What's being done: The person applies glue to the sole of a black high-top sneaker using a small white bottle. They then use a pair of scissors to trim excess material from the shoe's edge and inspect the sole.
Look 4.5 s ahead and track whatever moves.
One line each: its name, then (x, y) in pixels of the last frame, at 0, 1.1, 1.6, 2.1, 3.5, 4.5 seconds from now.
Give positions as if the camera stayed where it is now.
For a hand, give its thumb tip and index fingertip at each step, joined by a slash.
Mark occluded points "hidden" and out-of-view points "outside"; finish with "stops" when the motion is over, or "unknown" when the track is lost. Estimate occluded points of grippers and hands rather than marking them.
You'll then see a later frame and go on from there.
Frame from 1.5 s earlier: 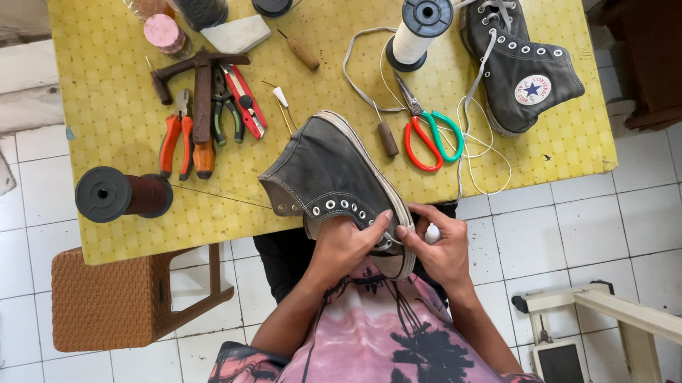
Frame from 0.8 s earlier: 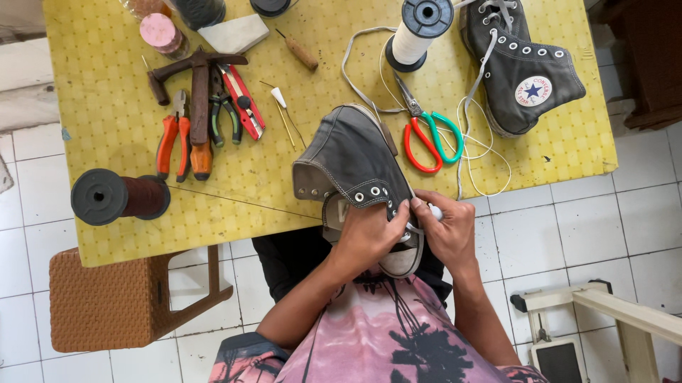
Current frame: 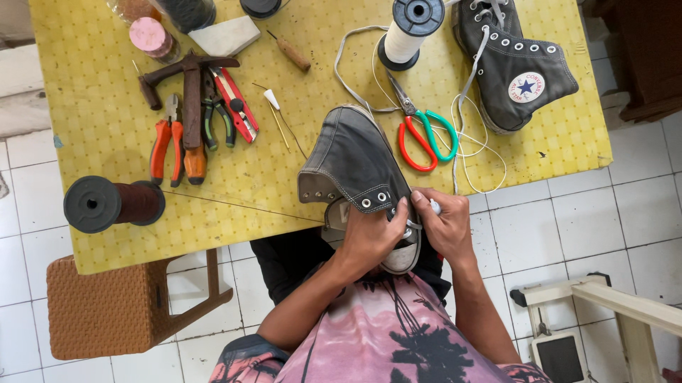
black high-top sneaker: (359, 179) (345, 203) (346, 206) (345, 201) (345, 192) (343, 192)
small white glue bottle: (434, 206) (428, 221) (426, 220) (427, 216) (429, 206) (428, 206)
left hand: (407, 207)/(398, 180) (396, 219)/(395, 211) (398, 223)/(398, 214) (397, 220)/(397, 208) (399, 203)/(390, 192) (403, 207)/(386, 193)
right hand: (419, 199)/(406, 200) (415, 222)/(429, 213) (414, 221)/(424, 217) (418, 216)/(427, 213) (423, 208)/(428, 204) (421, 207)/(426, 204)

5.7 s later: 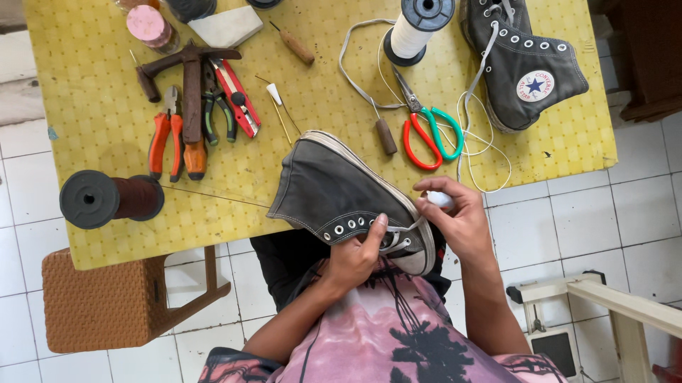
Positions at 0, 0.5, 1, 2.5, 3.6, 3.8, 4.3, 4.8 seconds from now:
black high-top sneaker: (350, 198) (347, 202) (340, 200) (332, 204) (333, 203) (336, 204) (340, 209) (330, 198)
small white glue bottle: (437, 199) (425, 209) (413, 224) (401, 242) (407, 238) (412, 236) (424, 232) (442, 225)
left hand: (393, 229)/(380, 214) (382, 231)/(381, 225) (381, 231)/(373, 215) (370, 233)/(371, 239) (366, 227)/(369, 215) (391, 236)/(380, 245) (402, 252)/(387, 229) (381, 221)/(368, 216)
right hand: (417, 210)/(419, 194) (400, 216)/(401, 213) (393, 222)/(395, 224) (390, 234)/(384, 231) (390, 237)/(389, 230) (386, 231)/(392, 229) (399, 228)/(398, 236) (411, 227)/(419, 209)

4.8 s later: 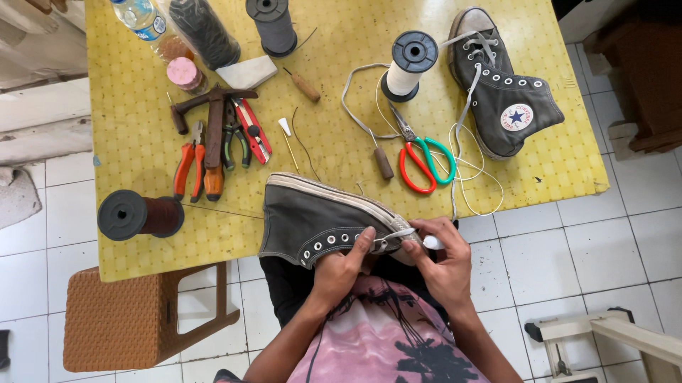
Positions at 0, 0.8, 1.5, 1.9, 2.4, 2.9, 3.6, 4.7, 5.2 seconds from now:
black high-top sneaker: (330, 218) (328, 224) (336, 216) (338, 205) (335, 205) (332, 217) (331, 223) (325, 243) (325, 244)
small white glue bottle: (432, 243) (431, 219) (446, 226) (445, 215) (441, 210) (439, 212) (439, 216) (406, 208) (407, 207)
left hand: (377, 240)/(367, 236) (415, 228)/(379, 211) (397, 216)/(364, 194) (390, 219)/(372, 201) (396, 209)/(382, 198) (396, 214)/(383, 198) (383, 202)/(390, 202) (396, 226)/(384, 213) (389, 219)/(381, 206)
right hand: (404, 244)/(411, 228) (406, 218)/(411, 204) (421, 221)/(425, 209) (411, 223)/(425, 200) (415, 215)/(423, 193) (415, 216)/(421, 193) (413, 223)/(422, 198) (385, 196)/(393, 177) (388, 196)/(393, 177)

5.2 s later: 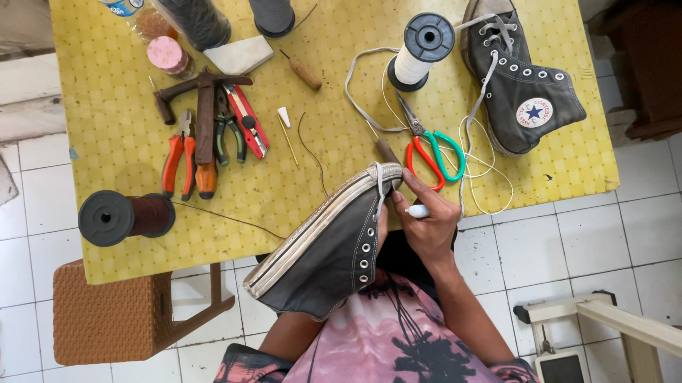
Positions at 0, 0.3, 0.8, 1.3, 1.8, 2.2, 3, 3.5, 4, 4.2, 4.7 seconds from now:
black high-top sneaker: (328, 247) (326, 246) (323, 236) (321, 178) (348, 160) (369, 154) (318, 168) (333, 218) (340, 216) (339, 219) (334, 232)
small white glue bottle: (418, 211) (420, 209) (417, 203) (439, 215) (430, 237) (443, 238) (421, 244) (447, 228) (450, 221) (450, 218) (450, 224)
left hand: (394, 219)/(387, 205) (355, 205)/(350, 194) (345, 199)/(343, 189) (388, 198)/(387, 186) (389, 205)/(390, 195) (366, 260)/(349, 273) (359, 251)/(366, 236) (350, 263)/(333, 265) (348, 268)/(306, 237) (371, 249)/(337, 229) (404, 250)/(404, 240)
right hand: (397, 198)/(403, 179) (396, 197)/(405, 178) (425, 213)/(412, 194) (429, 225)/(429, 207) (396, 239)/(402, 219) (410, 230)/(409, 221) (386, 263)/(405, 215) (411, 244)/(416, 210) (413, 242)/(413, 204) stops

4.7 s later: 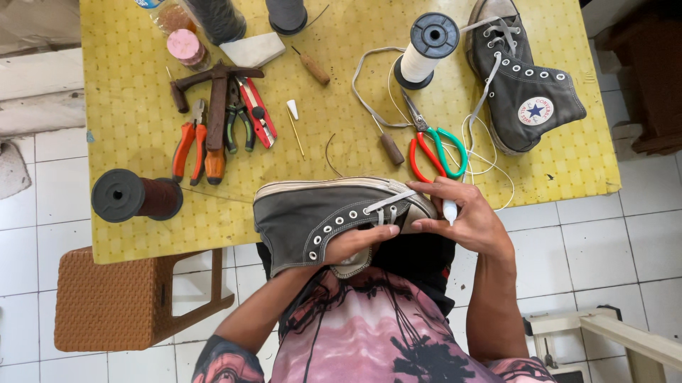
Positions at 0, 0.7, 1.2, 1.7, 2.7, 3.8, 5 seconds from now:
black high-top sneaker: (336, 218) (332, 226) (329, 227) (319, 193) (322, 194) (322, 194) (322, 202)
small white glue bottle: (450, 211) (432, 216) (433, 213) (426, 169) (397, 187) (391, 215) (279, 61)
white conical bottle cap: (292, 109) (292, 109) (292, 109) (292, 109) hidden (371, 203) (281, 39)
left hand: (404, 237)/(405, 230) (397, 214)/(359, 192) (403, 207)/(377, 189) (380, 206)/(344, 180) (297, 110)/(294, 107) (375, 204)/(368, 207) (239, 243)/(248, 205)
right hand: (412, 231)/(411, 191) (402, 205)/(413, 179) (399, 207)/(413, 178) (419, 184)/(420, 166) (386, 201)/(399, 183) (380, 223)/(386, 202) (279, 75)/(282, 52)

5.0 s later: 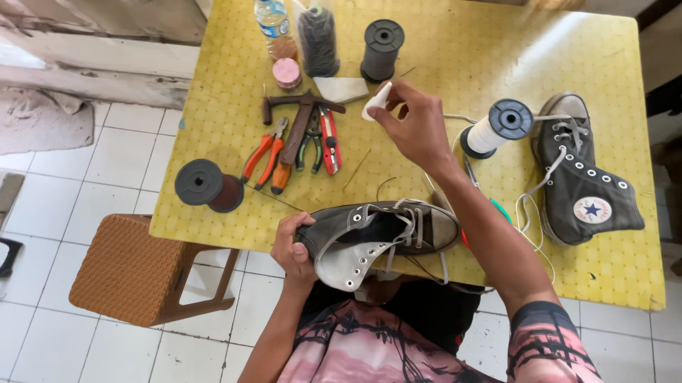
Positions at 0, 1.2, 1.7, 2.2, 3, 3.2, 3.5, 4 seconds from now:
black high-top sneaker: (373, 236) (373, 231) (372, 226) (380, 196) (394, 228) (387, 223) (381, 224) (369, 222)
small white glue bottle: (375, 106) (348, 60) stops
white conical bottle cap: (385, 90) (348, 43) stops
scissors with red and green handles: (485, 205) (485, 205) (485, 205) (485, 205) (481, 207) (478, 205) (490, 221) (470, 290)
left hand: (295, 253)/(308, 220) (288, 237)/(307, 213) (288, 238)/(297, 205) (386, 252)/(313, 190) (385, 275)/(359, 243) (377, 267)/(368, 244) (376, 266)/(370, 245) (369, 262)/(372, 242)
right hand: (370, 118)/(380, 100) (337, 137)/(341, 103) (382, 255)/(373, 193) (388, 242)/(400, 196) (468, 243)/(479, 222) (480, 235)/(487, 215) (491, 247)/(499, 217) (438, 304)/(470, 273)

